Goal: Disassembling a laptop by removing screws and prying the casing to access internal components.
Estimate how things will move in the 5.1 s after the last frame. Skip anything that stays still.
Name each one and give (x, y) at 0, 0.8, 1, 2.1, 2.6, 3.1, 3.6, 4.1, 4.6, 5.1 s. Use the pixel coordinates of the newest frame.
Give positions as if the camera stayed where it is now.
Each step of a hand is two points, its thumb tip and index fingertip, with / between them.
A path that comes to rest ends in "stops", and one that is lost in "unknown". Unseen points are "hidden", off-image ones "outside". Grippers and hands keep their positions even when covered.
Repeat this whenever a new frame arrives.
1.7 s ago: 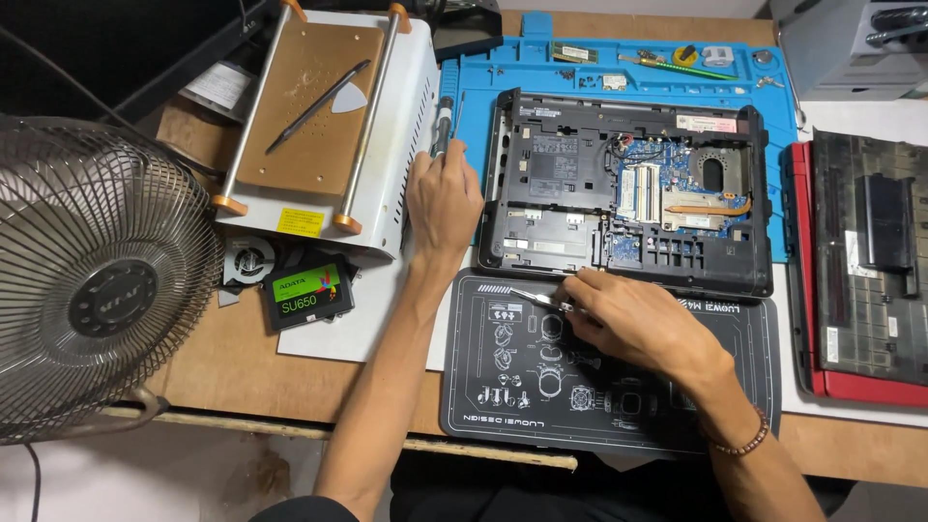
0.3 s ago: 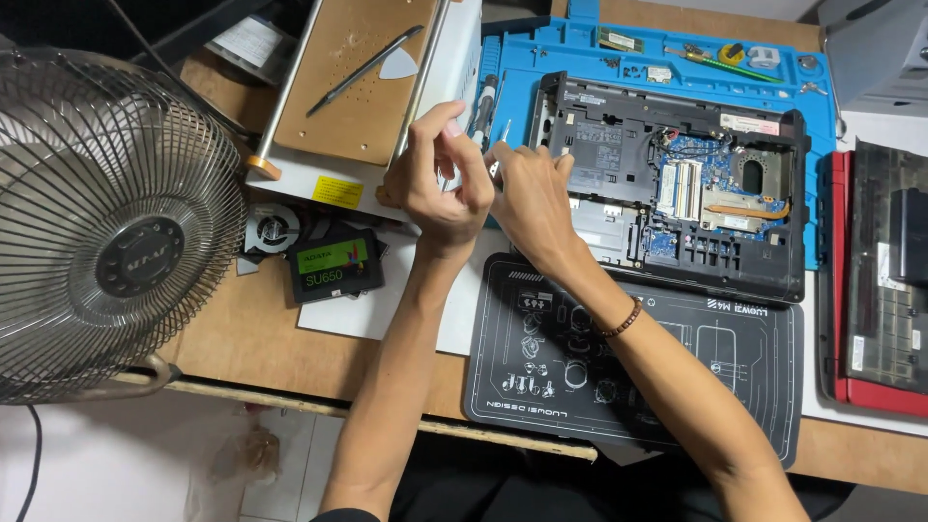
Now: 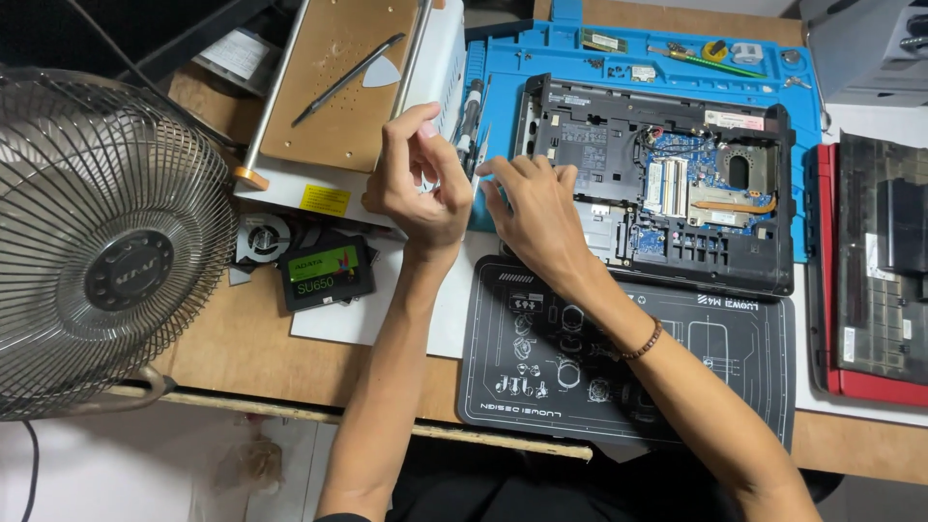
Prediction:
silver and black HP laptop: (652, 186) (652, 186) (652, 186) (681, 178) (788, 194) (770, 202) (781, 233) (776, 195) (788, 202) (765, 195)
left hand: (416, 129)/(438, 107) (632, 99)/(630, 100) (649, 90)/(642, 82) (718, 69)/(691, 71) (862, 40)/(782, 103) (781, 121)/(762, 117) (791, 196)/(803, 165) (588, 220)/(563, 191) (638, 263)/(653, 265) (665, 348)/(671, 325)
right hand: (492, 188)/(483, 176) (657, 329)/(631, 289) (661, 327)/(636, 284) (664, 331)/(637, 287) (666, 333)/(637, 297) (664, 347)/(648, 307) (671, 330)/(649, 275) outside/(918, 169) (830, 158)/(897, 100) (749, 162)/(802, 101)

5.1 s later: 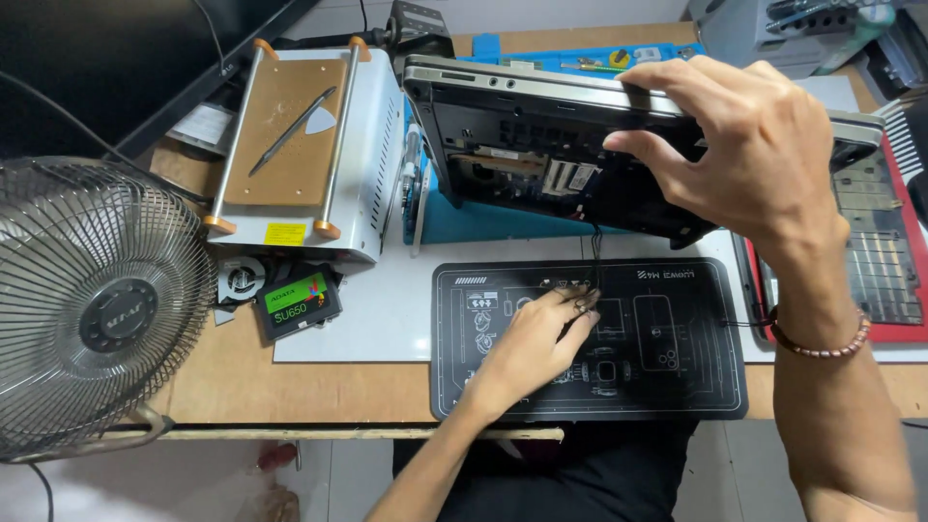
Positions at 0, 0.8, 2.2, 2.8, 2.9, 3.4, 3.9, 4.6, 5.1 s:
silver and black HP laptop: (609, 160) (625, 159) (574, 217) (575, 214) (575, 216) (580, 256) (582, 263) (583, 253) (607, 192)
left hand: (593, 313)/(603, 294) (588, 145)/(600, 95) (565, 330)/(556, 315) (422, 244)/(380, 199) (413, 237)/(388, 199) (424, 281)/(397, 258) (439, 276)/(412, 249) (431, 275)/(406, 253) (449, 142)/(427, 145)
right hand: (604, 138)/(633, 83) (756, 101)/(721, 96) unknown

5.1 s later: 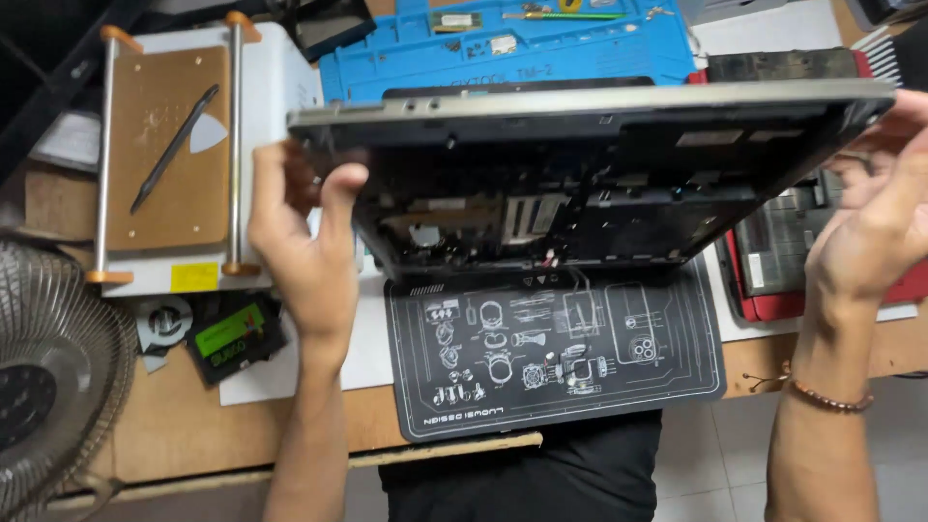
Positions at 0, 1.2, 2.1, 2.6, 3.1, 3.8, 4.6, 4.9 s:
silver and black HP laptop: (566, 181) (575, 154) stops
long metal pry tool: (322, 220) (322, 220) (322, 220) (306, 293) (324, 294) (336, 314) (408, 374) (663, 339)
left hand: (354, 165)/(331, 166) (359, 317)/(357, 299) (337, 318)/(323, 282) (328, 345)/(314, 337) (315, 348)/(314, 338) (337, 410)/(315, 377) (332, 399)/(344, 394) (481, 311)/(498, 307)
right hand: (923, 135)/(879, 104) (398, 344)/(373, 318) (363, 295)/(334, 260) (382, 311)/(330, 303) (395, 315)/(338, 309) (350, 363)/(332, 362) (361, 409)/(337, 380) (539, 327)/(528, 315)

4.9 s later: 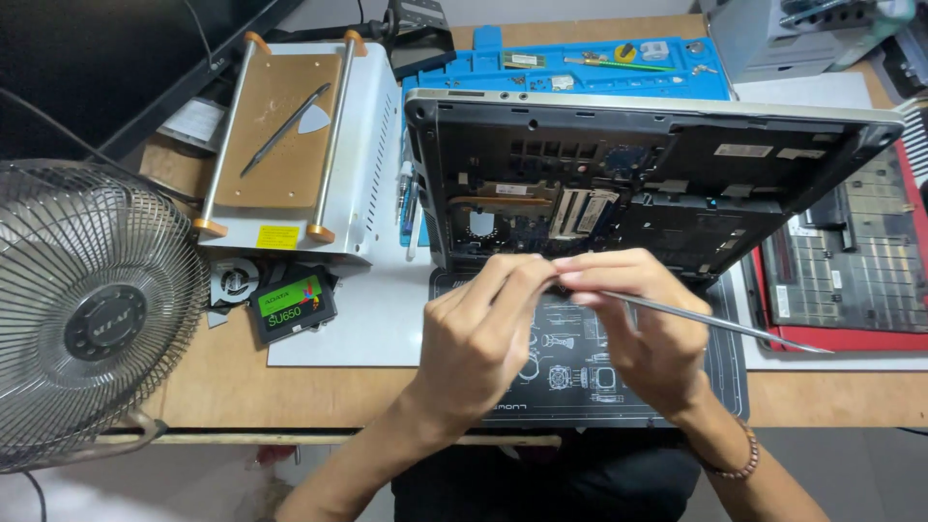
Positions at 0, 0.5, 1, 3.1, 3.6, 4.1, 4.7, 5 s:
silver and black HP laptop: (616, 191) (576, 197) (561, 198) (606, 200) (616, 197) (622, 202) stops
long metal pry tool: (689, 315) outside outside hidden outside (799, 124) (747, 201) (784, 110)
left hand: (532, 275)/(549, 269) (814, 151)/(801, 135) (850, 158)/(845, 107) (736, 150)/(806, 106) (614, 111)/(621, 101) (581, 98)/(580, 99) stops
right hand: (582, 290)/(573, 279) outside outside unknown

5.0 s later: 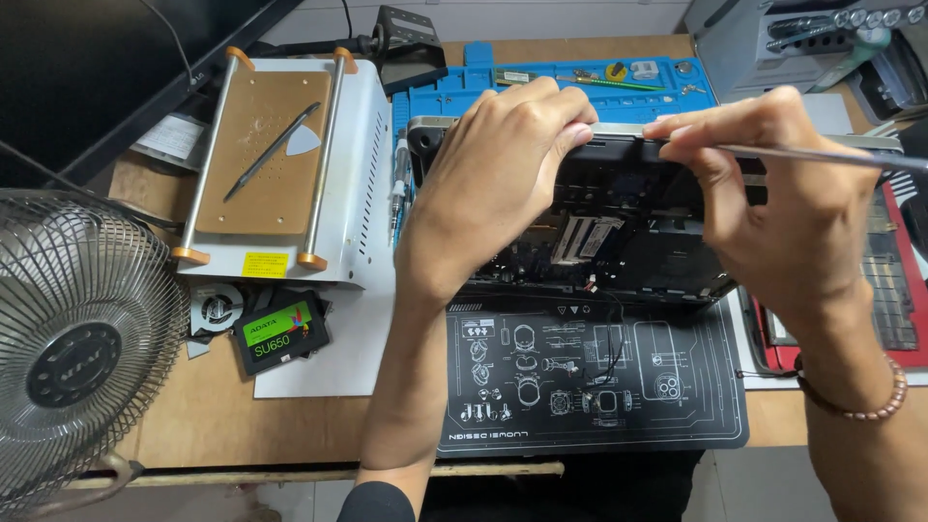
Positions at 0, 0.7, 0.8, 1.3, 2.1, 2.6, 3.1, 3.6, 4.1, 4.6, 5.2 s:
long metal pry tool: (798, 155) (764, 59) (760, 73) (630, 145) (563, 188) (542, 57) (648, 84) (510, 363) (441, 337) (367, 323) (374, 335)
left hand: (587, 132)/(583, 142) (527, 127)/(532, 128) (486, 115)/(494, 128) (433, 114)/(449, 136) (436, 115)/(449, 139) (436, 119)/(446, 137) (449, 124)/(453, 135) (454, 127)/(465, 121) (520, 143)/(536, 141) (546, 147)/(548, 153) (583, 158)/(595, 149)
right hand: (688, 127)/(686, 143) (688, 74)/(727, 67) (680, 80)/(714, 80) (533, 135)/(528, 136) (488, 144)/(487, 147) (502, 85)/(528, 67) (594, 129)/(597, 118) (534, 384)/(538, 379) (461, 343)/(461, 337) (453, 336)/(443, 329) (546, 405)/(524, 377)

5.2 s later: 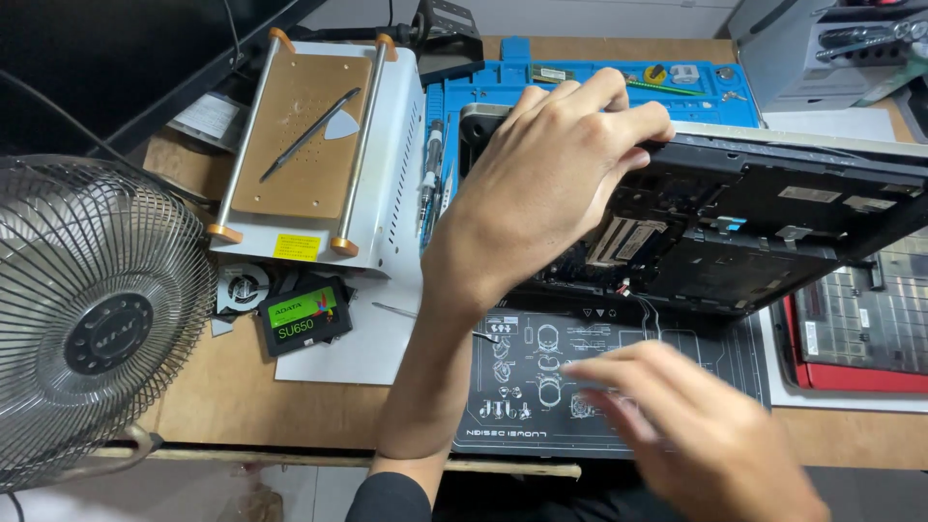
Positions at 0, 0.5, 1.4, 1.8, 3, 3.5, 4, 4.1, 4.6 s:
silver and black HP laptop: (670, 218) (671, 213) (618, 281) (614, 297) (624, 199) (610, 172) stops
left hand: (647, 155)/(661, 146) (691, 152)/(709, 163) (730, 415)/(729, 393) (505, 433)/(367, 332) (490, 297)/(469, 269) (491, 261)/(466, 232) (490, 269)/(466, 239) (483, 271)/(461, 239) (486, 284)/(457, 234)
right hand: (589, 405)/(567, 375) outside (768, 123)/(760, 130) (811, 116)/(775, 124) outside unknown

